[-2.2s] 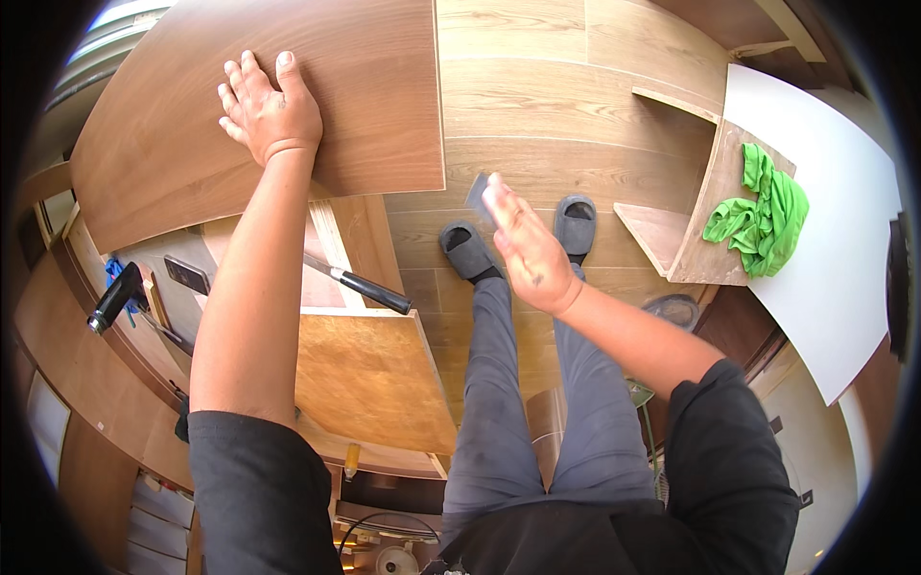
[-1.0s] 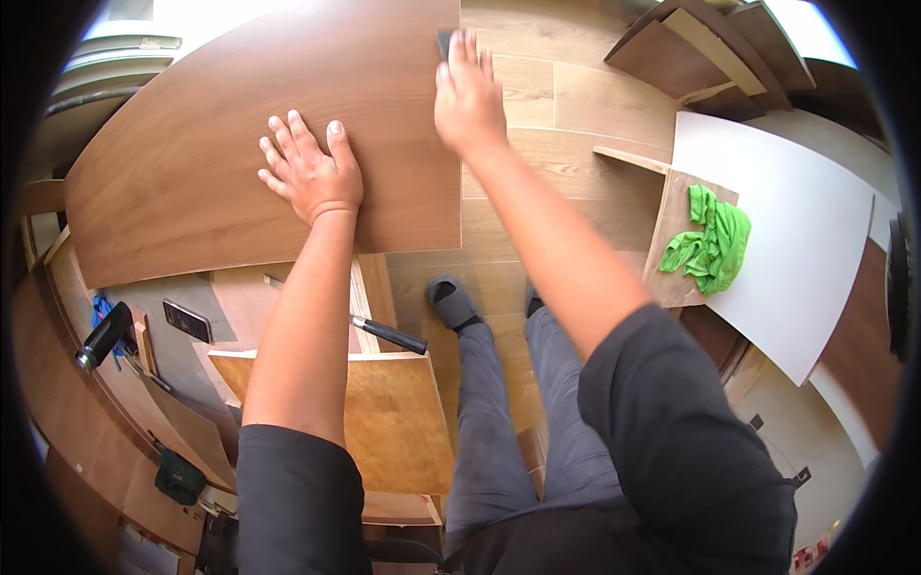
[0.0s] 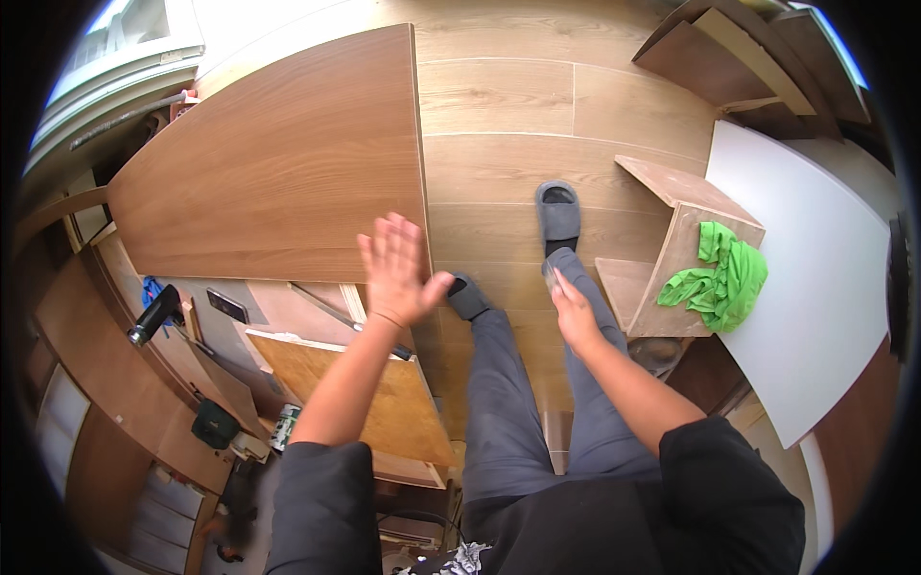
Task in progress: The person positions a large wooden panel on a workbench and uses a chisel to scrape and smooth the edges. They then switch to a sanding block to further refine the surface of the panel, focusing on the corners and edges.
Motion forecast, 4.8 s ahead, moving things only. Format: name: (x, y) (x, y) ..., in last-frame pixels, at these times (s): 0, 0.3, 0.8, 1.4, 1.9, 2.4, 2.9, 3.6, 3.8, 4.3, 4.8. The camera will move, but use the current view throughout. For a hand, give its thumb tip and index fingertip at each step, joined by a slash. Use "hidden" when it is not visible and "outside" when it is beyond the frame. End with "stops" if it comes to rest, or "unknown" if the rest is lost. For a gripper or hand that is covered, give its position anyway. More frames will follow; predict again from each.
small gray sanding block: (551, 280) (569, 277) (565, 294) (554, 307) (566, 310) (569, 300) (536, 298) (346, 310) (354, 304) stops
left hand: (440, 267)/(403, 217) (436, 177)/(412, 128) (426, 78)/(397, 34) (483, 337)/(467, 306) (428, 110)/(436, 66) (438, 180)/(411, 129) (496, 351)/(472, 311) (498, 389)/(477, 366) (491, 390)/(473, 366) (470, 348)/(466, 318) (489, 320)/(553, 288)
right hand: (555, 284)/(554, 267) (572, 286)/(570, 271) (570, 298)/(568, 282) (559, 311)/(556, 291) (570, 312)/(564, 296) (575, 300)/(569, 284) (553, 298)/(549, 284) (370, 282)/(378, 279) (401, 283)/(406, 272) (477, 317)/(478, 302) (548, 348)/(554, 302)

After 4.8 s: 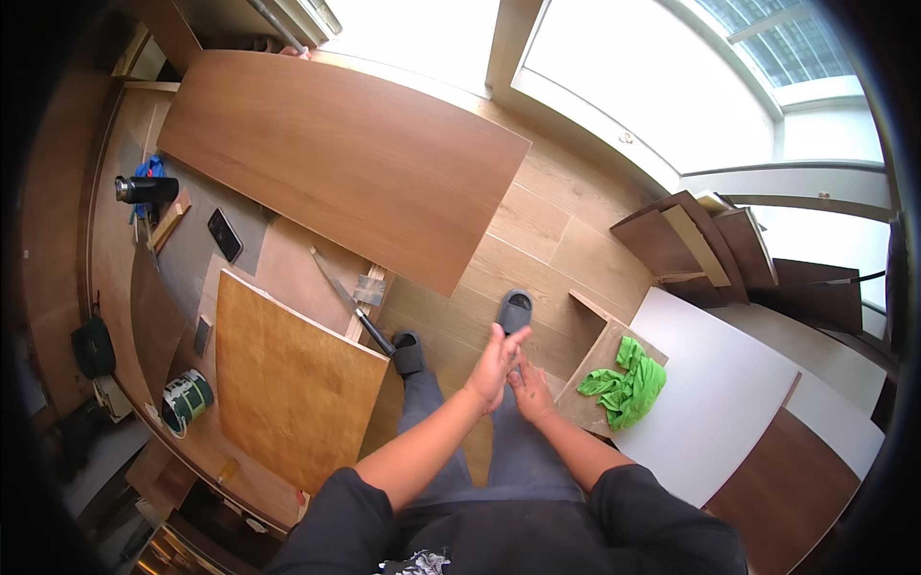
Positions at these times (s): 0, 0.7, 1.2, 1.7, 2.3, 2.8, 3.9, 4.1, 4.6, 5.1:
left hand: (492, 326)/(525, 333) (505, 296)/(512, 296) (386, 172)/(363, 150) (394, 180)/(371, 157) stops
right hand: (511, 372)/(517, 349) (519, 348)/(521, 360) (472, 273)/(451, 275) (539, 154)/(505, 156) (539, 132)/(534, 147) (529, 164)/(521, 173) (528, 188)/(518, 190) (516, 218)/(508, 221) (485, 270)/(480, 280) (462, 305)/(458, 322)

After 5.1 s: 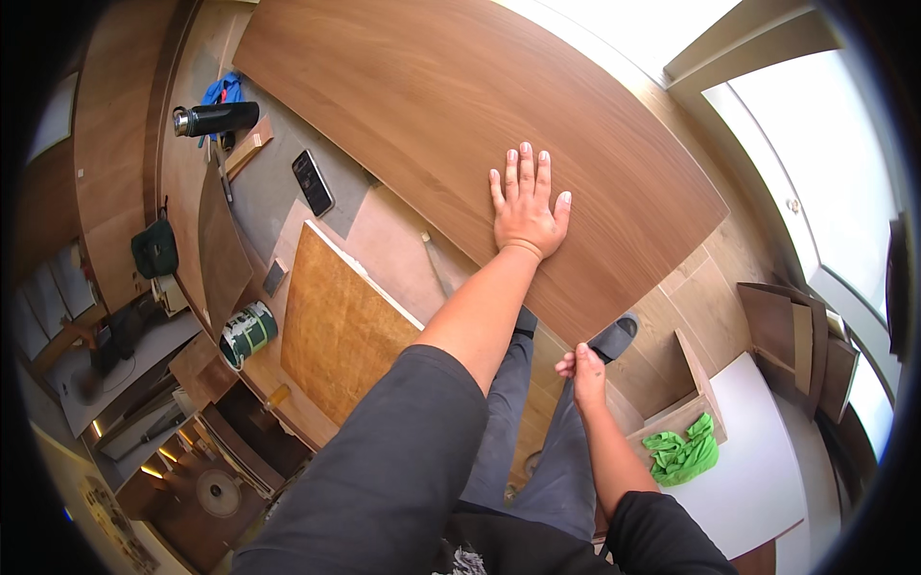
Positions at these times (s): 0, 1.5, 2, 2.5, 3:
right hand: (580, 343)/(568, 355) (608, 413)/(599, 408) (719, 434)/(676, 401) (702, 469)/(700, 465) (698, 467)/(714, 444)

